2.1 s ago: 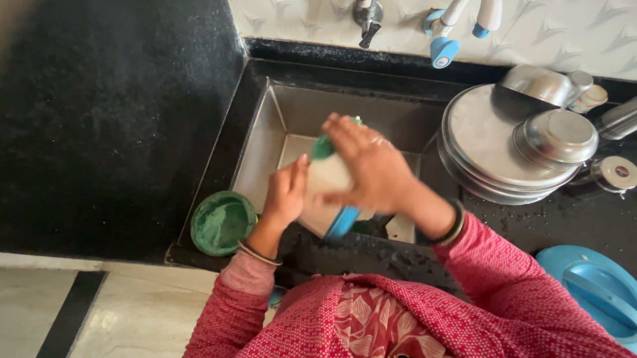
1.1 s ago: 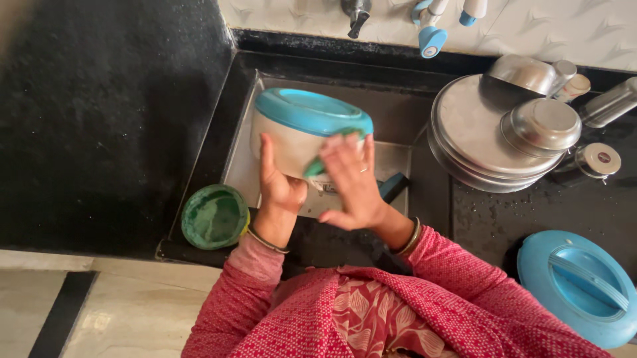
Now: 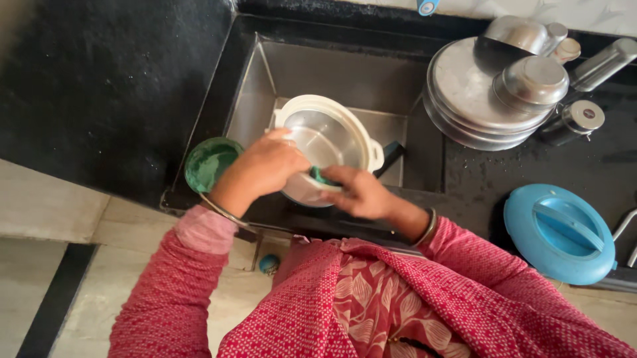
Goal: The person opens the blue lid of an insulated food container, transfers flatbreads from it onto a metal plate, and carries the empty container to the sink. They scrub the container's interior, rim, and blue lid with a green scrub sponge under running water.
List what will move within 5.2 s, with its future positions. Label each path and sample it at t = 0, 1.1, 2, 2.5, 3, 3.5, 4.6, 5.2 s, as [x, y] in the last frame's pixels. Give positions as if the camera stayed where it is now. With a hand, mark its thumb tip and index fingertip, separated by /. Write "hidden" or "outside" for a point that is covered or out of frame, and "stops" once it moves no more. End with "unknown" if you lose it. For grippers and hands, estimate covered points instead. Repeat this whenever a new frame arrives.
cream and blue insulated container: [323, 149] [328, 149] [325, 145] [340, 145] [337, 152] [343, 154] [335, 154] [337, 150]
green scrub sponge: [320, 176] hidden hidden [303, 172] [313, 147] [324, 119] [354, 163] [362, 101]
left hand: [291, 169]/[305, 171] [329, 129]/[339, 93] [327, 112]/[323, 90] [306, 124]/[315, 94] [297, 127]/[305, 103] [310, 131]/[317, 100] [344, 116]/[362, 95] [346, 110]/[366, 94]
right hand: [326, 197]/[323, 176] [338, 185]/[334, 161] [323, 150]/[309, 140] [310, 181]/[299, 164] [316, 177]/[305, 159] [315, 187]/[296, 159] [365, 183]/[365, 167] [373, 121]/[363, 108]

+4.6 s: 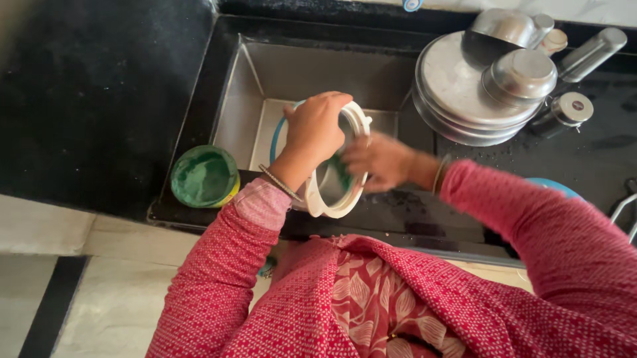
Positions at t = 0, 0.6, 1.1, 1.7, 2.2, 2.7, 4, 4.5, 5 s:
cream and blue insulated container: [323, 159] [326, 157] [326, 159] [327, 159] [325, 164] [322, 162] [577, 161] outside outside
round blue lid: [552, 187] [552, 187] [552, 187] [552, 187] [552, 187] [552, 187] [552, 187] outside outside
green scrub sponge: [343, 167] [349, 104] [353, 111] hidden hidden hidden [582, 210] outside outside
left hand: [331, 120]/[347, 98] [333, 114]/[352, 97] [339, 115]/[356, 103] [343, 123]/[357, 100] [334, 129]/[351, 115] [319, 125]/[339, 109] [480, 186]/[466, 162] [522, 210]/[475, 180] [552, 214]/[535, 209]
right hand: [356, 186]/[355, 170] [361, 123]/[350, 110] [364, 125]/[353, 114] [321, 143]/[313, 135] [326, 155]/[321, 147] [323, 158]/[319, 144] [576, 228]/[587, 204] outside outside

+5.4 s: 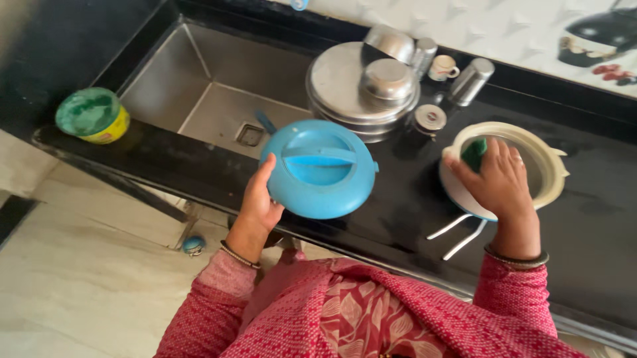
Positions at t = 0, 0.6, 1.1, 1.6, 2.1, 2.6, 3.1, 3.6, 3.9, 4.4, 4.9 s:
cream and blue insulated container: [501, 171] [445, 163] stops
round blue lid: [318, 168] [178, 105] [157, 95] [160, 106] [109, 63] [135, 50] [131, 45] [117, 24] [129, 23] [126, 35] [124, 22]
green scrub sponge: [475, 153] [187, 82] [83, 97] [116, 73] [157, 43] [175, 26] [177, 21] [202, 29] [166, 22] [158, 23] [150, 24]
left hand: [270, 158]/[286, 153] [181, 115]/[195, 111] [157, 113]/[166, 112] [155, 117]/[175, 118] [145, 93]/[153, 84] [174, 105]/[175, 82] [171, 96]/[178, 76] [142, 85]/[160, 58] [152, 77]/[172, 53] [149, 92]/[166, 63] [149, 50]/[175, 46]
right hand: [450, 160]/[482, 144] [190, 76]/[193, 82] [94, 102]/[79, 96] [104, 129]/[85, 135] [167, 49]/[160, 35] [178, 44]/[173, 33] [191, 47]/[180, 29] [206, 41]/[200, 27] [180, 47]/[164, 27] [174, 69]/[156, 60] [166, 44]/[157, 31]

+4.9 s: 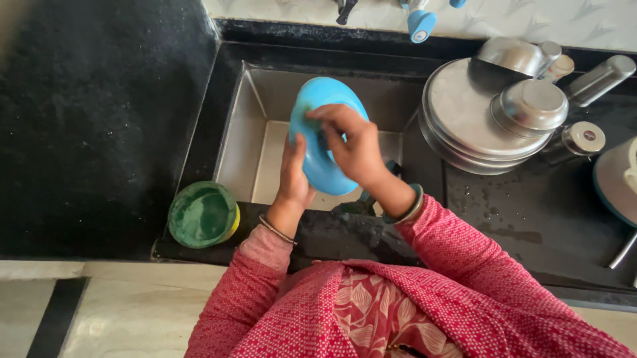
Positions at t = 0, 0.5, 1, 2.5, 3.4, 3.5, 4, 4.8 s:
round blue lid: [328, 136] [315, 113] [300, 107] [302, 119] [318, 138] [319, 135] [320, 144] [321, 147]
green scrub sponge: [307, 113] [289, 136] [307, 142] [318, 117] [333, 130] [337, 118] [339, 127] [331, 96]
left hand: [295, 138]/[306, 120] [270, 118]/[294, 109] [271, 134]/[282, 110] [304, 165]/[301, 141] [312, 171]/[312, 133] [308, 170]/[311, 133] [308, 175]/[314, 136] [300, 181]/[309, 161]
right hand: [327, 131]/[318, 120] [313, 161]/[292, 150] [324, 167]/[307, 154] [334, 131]/[329, 116] [338, 150]/[328, 136] [345, 135]/[336, 120] [351, 137]/[336, 128] [343, 125]/[336, 117]

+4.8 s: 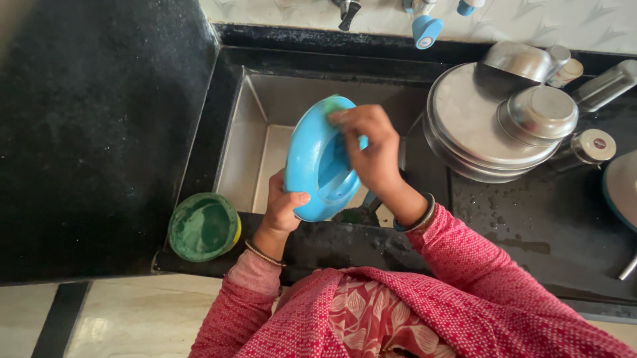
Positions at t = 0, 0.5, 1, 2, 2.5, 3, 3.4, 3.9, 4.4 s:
round blue lid: [324, 159] [321, 146] [322, 140] [326, 139] [325, 153] [322, 154] [331, 154] [323, 146] [308, 143]
green scrub sponge: [334, 109] [315, 147] [317, 126] [317, 149] [330, 123] [355, 119] [309, 149] [316, 100] [343, 108]
left hand: [303, 195]/[311, 173] [306, 182]/[314, 152] [302, 176]/[313, 153] [306, 178]/[314, 153] [305, 191]/[314, 169] [299, 191]/[310, 165] [305, 184]/[315, 166] [301, 172]/[310, 157] [273, 167]/[285, 131]
right hand: [347, 138]/[340, 131] [330, 146]/[325, 143] [325, 147]/[324, 143] [327, 164]/[320, 152] [326, 140]/[329, 134] [352, 119]/[358, 115] [325, 156]/[312, 144] [329, 146]/[324, 116] [354, 132]/[351, 113]

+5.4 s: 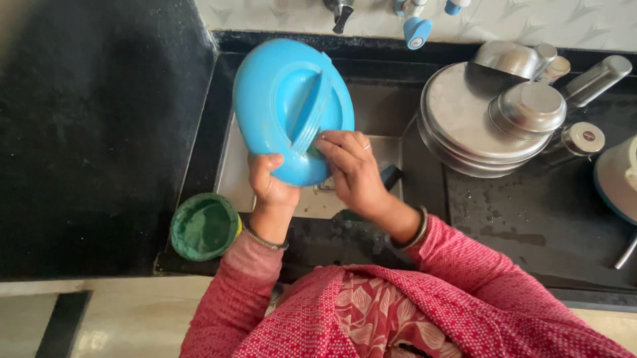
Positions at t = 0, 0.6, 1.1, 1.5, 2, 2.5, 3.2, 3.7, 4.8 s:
round blue lid: [294, 111] [295, 109] [307, 119] [310, 122] [306, 127] [340, 135] [318, 143] [322, 130] [335, 140]
green scrub sponge: [316, 149] [319, 157] [341, 91] [350, 91] [318, 162] [313, 156] [307, 148] [306, 140] [335, 103]
left hand: [276, 161]/[278, 126] [293, 150]/[286, 122] [298, 163]/[298, 139] [292, 171]/[297, 132] [286, 152]/[289, 123] [300, 141]/[265, 124] [280, 148]/[296, 140] [286, 139]/[292, 131] [305, 155]/[301, 128]
right hand: [334, 159]/[321, 143] [326, 158]/[319, 146] [340, 119]/[336, 107] [352, 113]/[345, 100] [317, 185]/[320, 167] [376, 128]/[375, 120] [315, 176]/[299, 155] [321, 162]/[308, 153] [338, 126]/[334, 114]

